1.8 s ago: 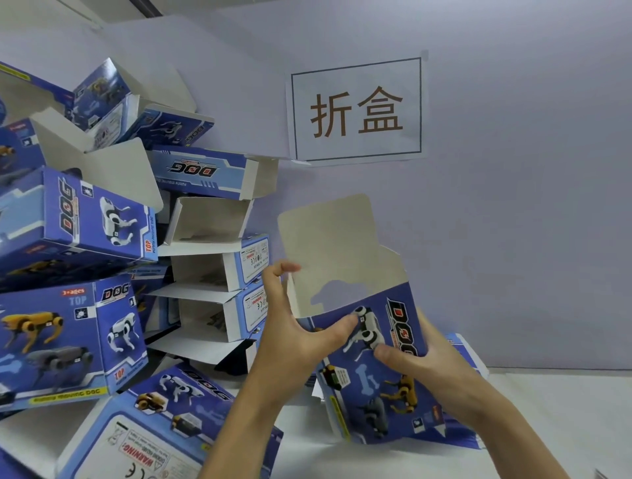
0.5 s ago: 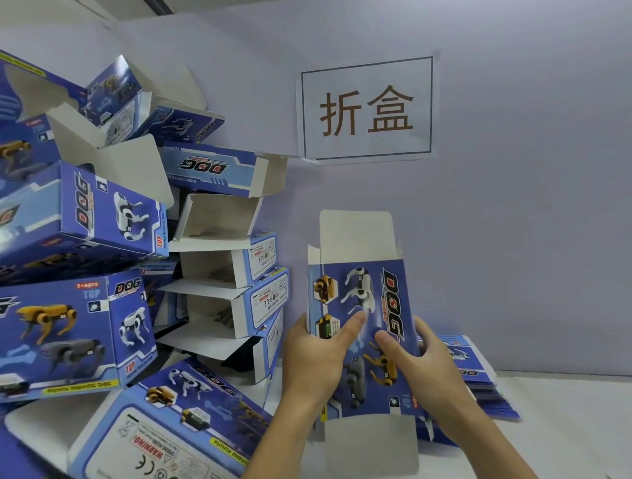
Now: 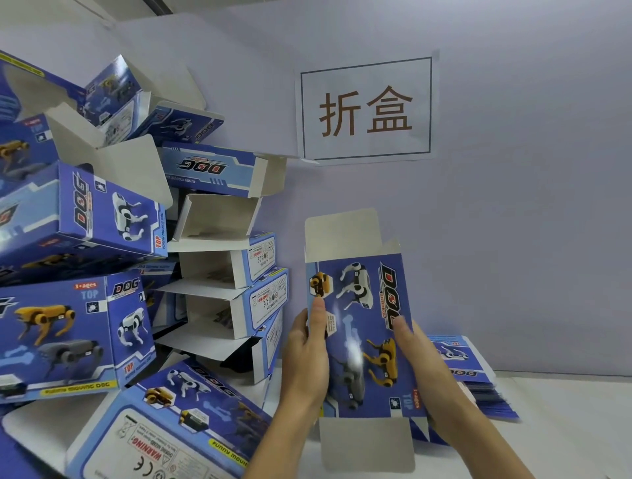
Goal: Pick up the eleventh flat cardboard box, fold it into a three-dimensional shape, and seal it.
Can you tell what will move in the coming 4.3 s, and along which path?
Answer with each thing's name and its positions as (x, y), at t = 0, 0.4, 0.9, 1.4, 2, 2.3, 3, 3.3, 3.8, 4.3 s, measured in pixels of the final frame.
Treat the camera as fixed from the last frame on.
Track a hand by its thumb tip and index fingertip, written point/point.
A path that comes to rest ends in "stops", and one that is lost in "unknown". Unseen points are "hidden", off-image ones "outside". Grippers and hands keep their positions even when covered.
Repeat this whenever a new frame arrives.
blue robot dog cardboard box: (360, 336) (367, 337) (385, 352) (374, 361) (379, 364) (380, 367) (380, 373) (377, 375) (370, 372) (359, 372)
left hand: (318, 302)/(333, 306) (321, 298)/(341, 321) (341, 310)/(352, 293) (347, 296)/(311, 264) (363, 292)/(327, 260) (361, 293)/(352, 289) (328, 295)/(324, 265) (332, 301)/(327, 258) (298, 284)/(329, 286) (282, 285)/(307, 287)
right hand: (391, 320)/(374, 324) (410, 318)/(388, 317) (421, 295)/(403, 287) (391, 306)/(380, 291) (398, 300)/(413, 258) (407, 305)/(397, 284) (404, 290)/(405, 265) (401, 293)/(391, 267) (426, 294)/(395, 290) (413, 294)/(375, 279)

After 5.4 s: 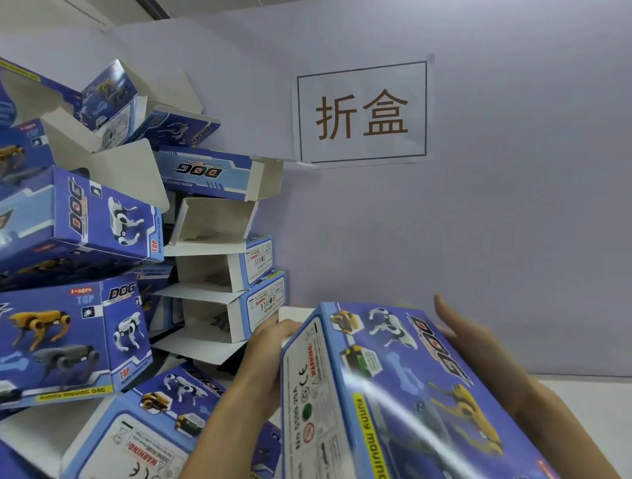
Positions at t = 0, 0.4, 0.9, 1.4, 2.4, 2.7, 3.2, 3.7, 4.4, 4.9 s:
blue robot dog cardboard box: (400, 400) (415, 425) (410, 425) (407, 420) (377, 381) (371, 375) (372, 377) (373, 380) (368, 376) (368, 376)
left hand: (303, 329)/(304, 330) (344, 346)/(357, 332) (348, 342)/(351, 323) (343, 337)/(344, 323) (312, 283)/(309, 258) (331, 287)/(342, 295) (318, 281)/(334, 296) (328, 296)/(331, 267) (336, 294)/(341, 292) (336, 286)/(340, 295)
right hand: (406, 315)/(385, 338) (393, 335)/(385, 334) (387, 341)/(378, 319) (376, 337)/(372, 318) (390, 326)/(397, 278) (380, 326)/(396, 278) (392, 279)/(379, 298) (402, 298)/(401, 274) (392, 304)/(384, 291) (395, 295)/(387, 293)

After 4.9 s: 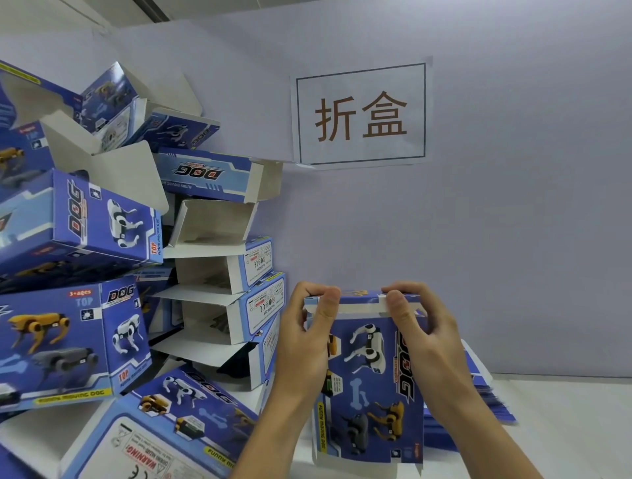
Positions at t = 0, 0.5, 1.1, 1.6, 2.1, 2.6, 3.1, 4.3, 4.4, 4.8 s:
blue robot dog cardboard box: (367, 378) (370, 377) (369, 374) (371, 375) (370, 376) (371, 376) (366, 374) (309, 288) (314, 288) (354, 283)
left hand: (335, 288)/(339, 297) (345, 301)/(348, 304) (321, 293)/(342, 306) (325, 301)/(347, 309) (331, 300)/(342, 297) (374, 325)/(363, 304) (364, 331)/(362, 317) (245, 293)/(257, 303) (250, 296)/(264, 310) (289, 305)/(296, 306)
right hand: (394, 297)/(386, 295) (394, 309)/(392, 307) (396, 321)/(390, 314) (402, 301)/(391, 310) (396, 308)/(387, 296) (395, 316)/(389, 292) (372, 328)/(373, 322) (416, 316)/(410, 310) (401, 311)/(383, 316) (426, 289)/(428, 302)

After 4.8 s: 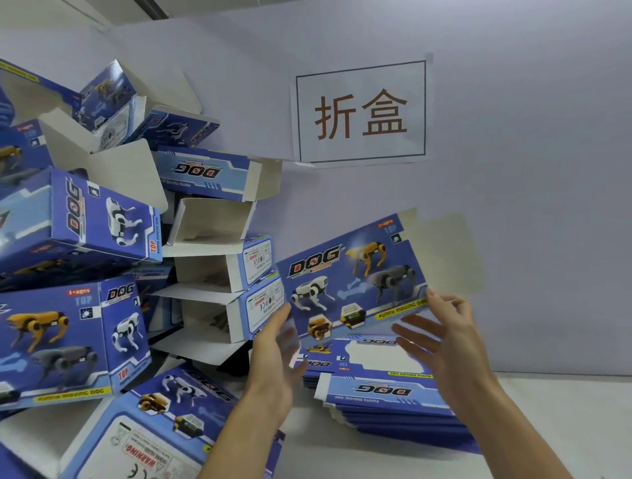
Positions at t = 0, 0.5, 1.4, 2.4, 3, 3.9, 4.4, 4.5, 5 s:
blue robot dog cardboard box: (354, 281) (361, 316) (360, 352) (353, 412) (354, 414) (354, 426) stops
left hand: (289, 303)/(296, 305) (307, 273)/(331, 289) (318, 286)/(307, 324) (304, 358)/(311, 367) (308, 344)/(315, 316) (328, 340)/(329, 368) (327, 324)/(324, 296) (329, 316)/(330, 287) (339, 303)/(337, 283)
right hand: (426, 287)/(428, 300) (395, 305)/(413, 283) (404, 306)/(403, 323) (400, 363)/(398, 372) (408, 349)/(398, 318) (397, 343)/(396, 357) (405, 331)/(391, 307) (403, 310)/(394, 295) (391, 296)/(389, 279)

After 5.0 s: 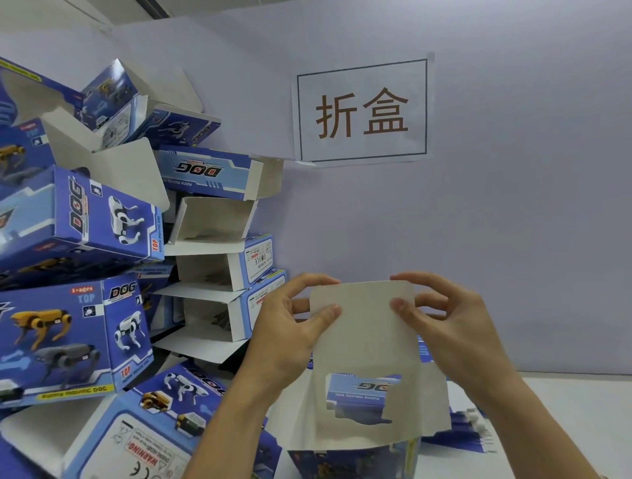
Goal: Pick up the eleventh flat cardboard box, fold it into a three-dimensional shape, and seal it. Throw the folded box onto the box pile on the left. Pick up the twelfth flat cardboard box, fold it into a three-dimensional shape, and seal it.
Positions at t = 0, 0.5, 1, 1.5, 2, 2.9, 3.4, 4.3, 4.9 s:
blue robot dog cardboard box: (357, 427) (359, 432) (399, 383) (387, 348) (370, 306) (402, 265) (58, 56) stops
blue robot dog cardboard box: (380, 391) (380, 391) (380, 391) (380, 391) (380, 391) (380, 391) (380, 391) (383, 381) (383, 315)
left hand: (340, 302)/(339, 281) (337, 305)/(344, 296) (345, 333)/(346, 305) (340, 357)/(336, 318) (337, 317)/(325, 301) (322, 239)/(324, 243) (342, 239)/(328, 229) (353, 374)/(357, 361) (326, 375)/(333, 352)
right hand: (392, 295)/(391, 277) (391, 300)/(388, 289) (490, 287)/(495, 273) (506, 291)/(481, 273) (383, 319)/(393, 305) (413, 395)/(400, 382) (416, 394)/(403, 380) (387, 378)/(381, 362) (432, 358)/(413, 336)

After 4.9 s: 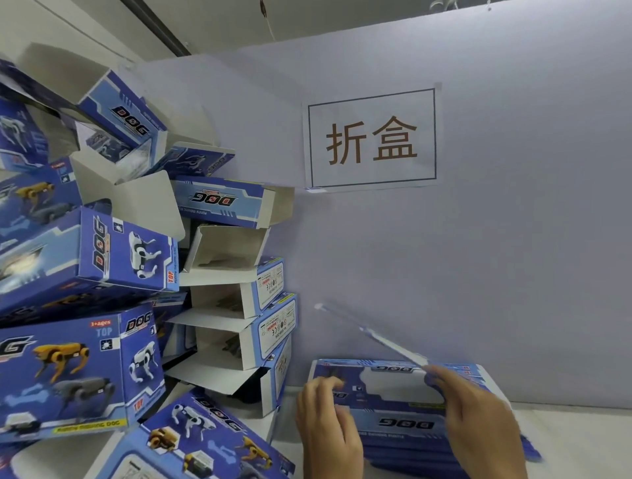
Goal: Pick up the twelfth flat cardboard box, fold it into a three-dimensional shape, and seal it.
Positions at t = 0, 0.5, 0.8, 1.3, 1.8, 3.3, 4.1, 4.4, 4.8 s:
blue robot dog cardboard box: (395, 348) (422, 316) (401, 346) (423, 352) (438, 358) (330, 361) (394, 367) (393, 360) (372, 368)
left hand: (338, 409)/(344, 385) (354, 374)/(332, 345) (342, 372)/(341, 361) (337, 367)/(351, 355) (347, 349)/(329, 307) (328, 363)/(313, 348) (400, 412)/(340, 307) (386, 403)/(342, 308) (376, 351)/(330, 303)
right hand: (447, 393)/(427, 368) (490, 333)/(475, 350) (460, 359)/(447, 365) (475, 326)/(481, 309) (465, 322)/(508, 370) (333, 388)/(329, 338) (439, 349)/(467, 377) (432, 340)/(444, 364) (415, 386)/(398, 303)

